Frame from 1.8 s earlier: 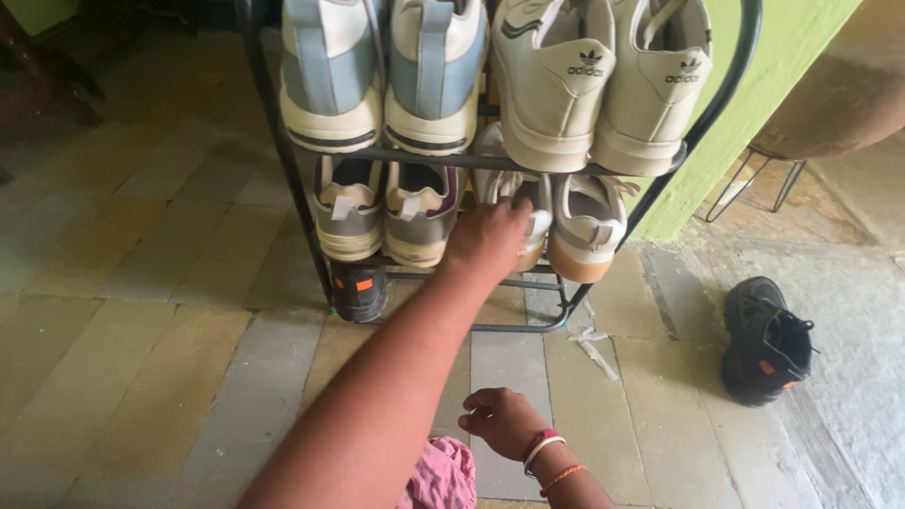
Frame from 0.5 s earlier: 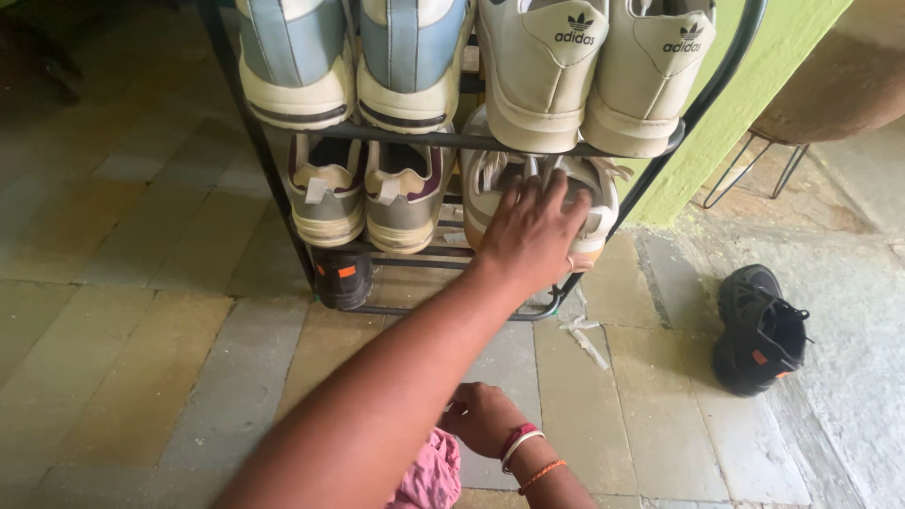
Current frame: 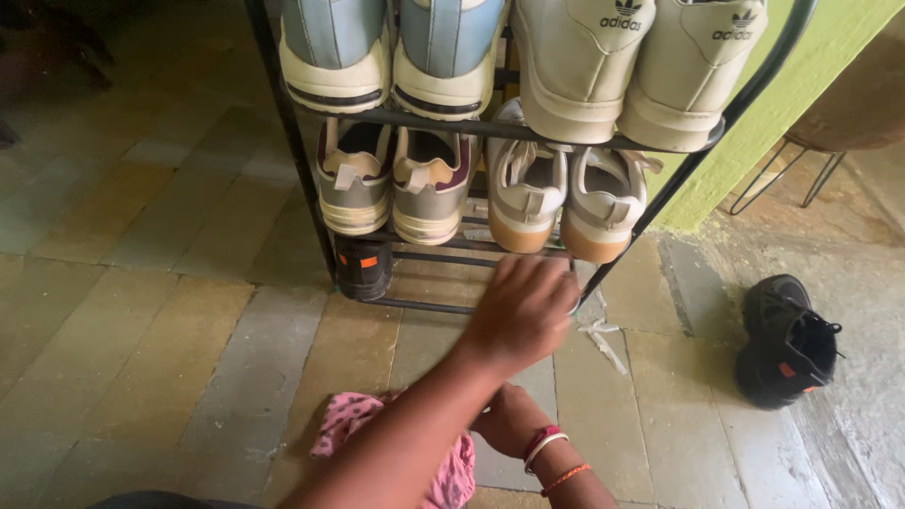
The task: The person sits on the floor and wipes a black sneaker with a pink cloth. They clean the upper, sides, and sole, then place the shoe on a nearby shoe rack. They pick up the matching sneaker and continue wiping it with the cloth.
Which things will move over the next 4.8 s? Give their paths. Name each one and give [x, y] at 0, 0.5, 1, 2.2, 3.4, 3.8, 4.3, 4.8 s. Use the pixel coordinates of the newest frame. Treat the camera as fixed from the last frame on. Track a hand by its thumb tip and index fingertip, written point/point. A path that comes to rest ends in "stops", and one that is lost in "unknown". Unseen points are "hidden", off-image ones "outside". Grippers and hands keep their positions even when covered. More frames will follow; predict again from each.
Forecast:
black sneaker with orange accents: [785, 344] [785, 344] [785, 344] [607, 202] [443, 242] [425, 342] [499, 289] [478, 298]
pink dotted cloth: [396, 445] [396, 445] [396, 445] [396, 445] [396, 445] [396, 445] [396, 445] [419, 386]
left hand: [558, 299]/[567, 279] [374, 273]/[361, 228] [365, 267]/[349, 238] [490, 301]/[481, 264] [345, 291]/[341, 229] [253, 312]/[236, 292] [440, 272]/[434, 252] [521, 334]/[534, 308]
right hand: [462, 416]/[467, 392] [453, 419]/[458, 405] [452, 418]/[459, 402] [598, 266]/[614, 223] [454, 254]/[455, 229] [431, 327]/[424, 290] [576, 297]/[566, 292] [464, 421]/[478, 406]

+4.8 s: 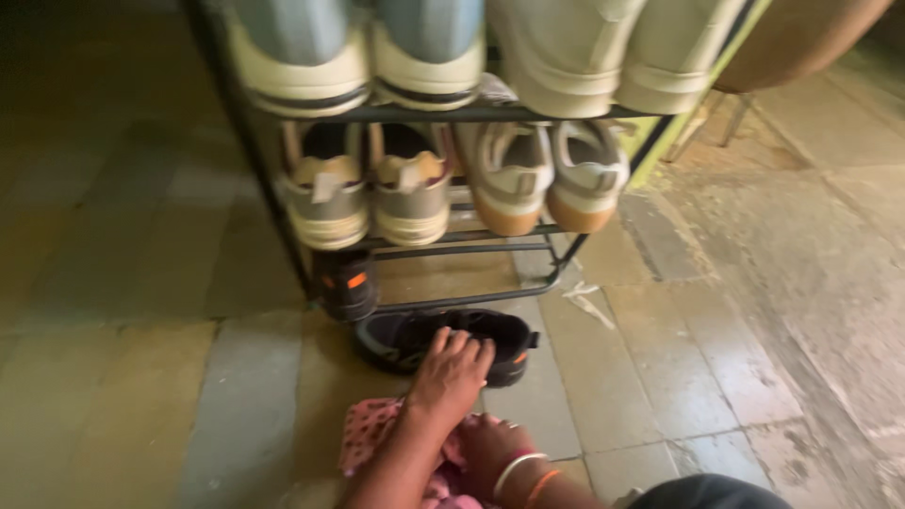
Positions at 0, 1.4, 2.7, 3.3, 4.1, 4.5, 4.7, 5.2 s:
black sneaker with orange accents: [436, 345] [352, 423] [365, 443] outside [357, 462] [376, 441] [369, 459] [357, 459]
pink dotted cloth: [403, 450] [450, 440] [486, 460] [440, 505] [445, 496] [433, 490] outside outside
left hand: [483, 371]/[488, 342] [405, 460]/[411, 451] [449, 438]/[432, 429] [365, 490]/[371, 466] [352, 425]/[371, 425] [358, 427]/[362, 426] [347, 429]/[354, 432] [346, 424]/[359, 425]
right hand: [455, 473]/[464, 452] [424, 435]/[430, 386] [532, 376]/[521, 367] [431, 450]/[424, 431] [411, 448]/[408, 407] [394, 498]/[364, 475] [401, 478]/[377, 460] [425, 433]/[419, 409]

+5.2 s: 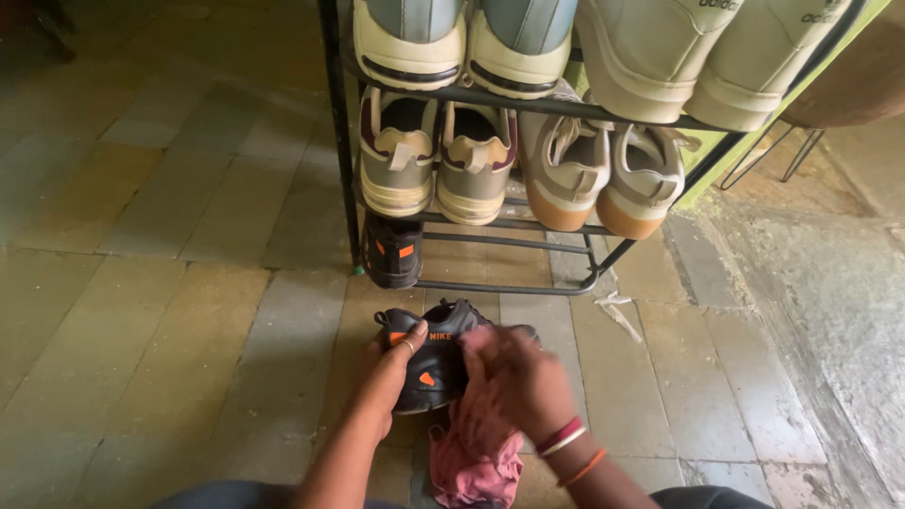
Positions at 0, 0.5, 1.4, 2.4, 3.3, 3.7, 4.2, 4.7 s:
black sneaker with orange accents: [441, 355] [444, 353] [447, 345] [447, 351] [450, 348] [468, 340] [449, 350] [458, 347]
pink dotted cloth: [478, 424] [491, 417] [468, 428] [470, 435] [462, 446] [461, 448] [476, 438] [469, 445]
left hand: [420, 327]/[423, 334] [418, 321]/[423, 328] [425, 326]/[428, 332] [422, 324]/[439, 334] [424, 335]/[445, 346] [434, 338]/[462, 355] [436, 339]/[444, 348] [444, 359]/[443, 353]
right hand: [495, 355]/[493, 332] [528, 365]/[538, 325] [450, 396]/[441, 378] [486, 366]/[475, 348] [473, 377]/[461, 361] [446, 397]/[428, 390] [491, 360]/[491, 341] [474, 382]/[460, 363]

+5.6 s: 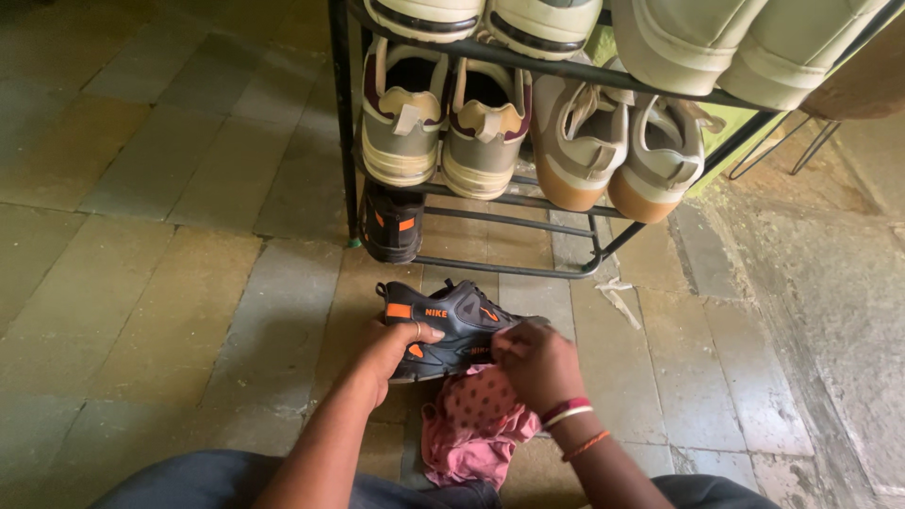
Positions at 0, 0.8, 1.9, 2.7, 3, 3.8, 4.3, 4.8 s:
black sneaker with orange accents: [455, 331] [453, 328] [460, 337] [464, 337] [481, 324] [467, 336] [469, 339] [456, 334]
left hand: [433, 336]/[429, 329] [433, 332]/[429, 325] [461, 355]/[452, 319] [465, 364]/[455, 322] [461, 352]/[453, 315] [460, 359]/[452, 323] [454, 358]/[449, 328] [451, 337]/[446, 326]
right hand: [499, 346]/[505, 336] [491, 344]/[497, 332] [500, 325]/[501, 312] [493, 330]/[492, 314] [474, 343]/[459, 325] [491, 339]/[490, 328] [517, 342]/[517, 337] [497, 335]/[493, 321]

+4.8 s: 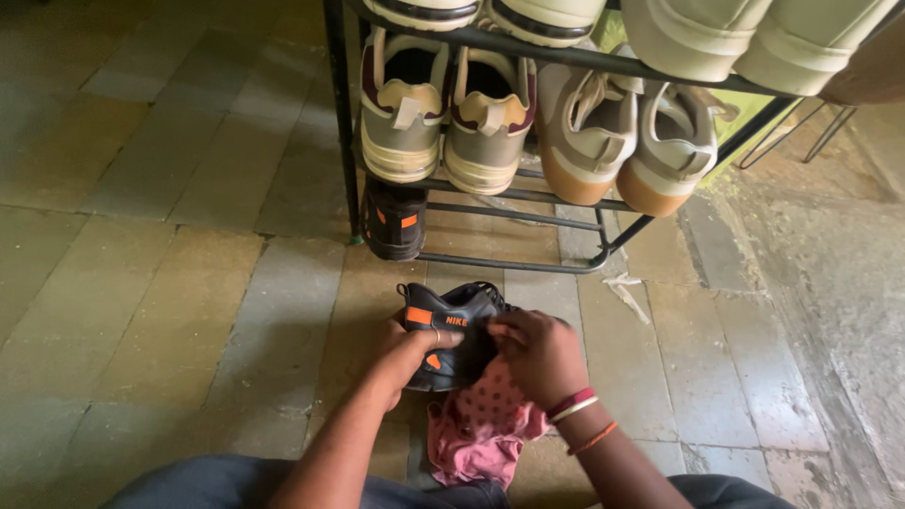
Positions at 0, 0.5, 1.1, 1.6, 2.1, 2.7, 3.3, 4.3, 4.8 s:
black sneaker with orange accents: [460, 334] [476, 328] [505, 331] [480, 331] [507, 323] [478, 321] [506, 327] [518, 325] [503, 321]
pink dotted cloth: [484, 421] [474, 429] [469, 439] [463, 431] [464, 433] [493, 393] [467, 437] [470, 433] [481, 432]
left hand: [454, 337]/[449, 325] [439, 300]/[438, 306] [444, 305]/[470, 334] [424, 296]/[453, 315] [449, 310]/[483, 319] [495, 355]/[478, 314] [474, 380]/[467, 320] [486, 378]/[470, 318] [481, 376]/[463, 316]
right hand: [501, 334]/[497, 320] [489, 358]/[464, 346] [451, 369]/[449, 356] [469, 348]/[478, 338] [475, 338]/[469, 328] [530, 300]/[533, 297] [478, 353]/[463, 335] [473, 349]/[461, 337] [504, 354]/[492, 346]

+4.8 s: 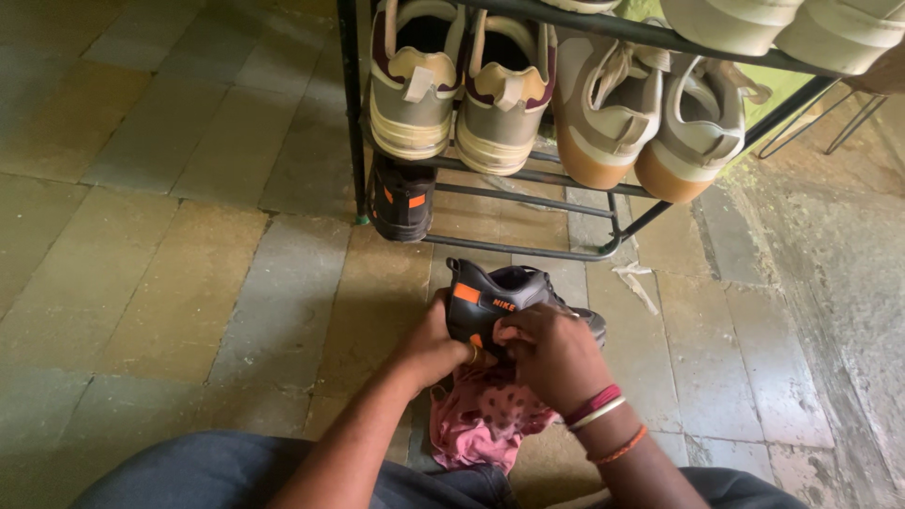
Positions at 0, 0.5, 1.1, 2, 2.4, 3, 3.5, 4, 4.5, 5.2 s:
black sneaker with orange accents: [512, 305] [514, 304] [476, 302] [476, 300] [470, 302] [462, 303] [468, 307] [490, 309] [481, 309] [417, 329]
pink dotted cloth: [486, 416] [479, 417] [493, 405] [502, 396] [492, 402] [491, 405] [490, 406] [488, 420] [501, 392] [488, 394]
left hand: [487, 360]/[471, 298] [481, 357]/[470, 303] [459, 331]/[443, 301] [446, 331]/[424, 297] [448, 331]/[431, 300] [448, 309]/[433, 302] [447, 297]/[431, 303] [460, 317]/[451, 321] [444, 271]/[458, 279] [441, 264]/[426, 276]
right hand: [513, 338]/[501, 330] [493, 336]/[471, 327] [532, 325]/[531, 322] [559, 318]/[566, 322] [529, 327]/[531, 323] [522, 319]/[517, 307] [502, 315]/[506, 309] [472, 353]/[461, 339] [539, 307]/[527, 293] [503, 327]/[497, 314]

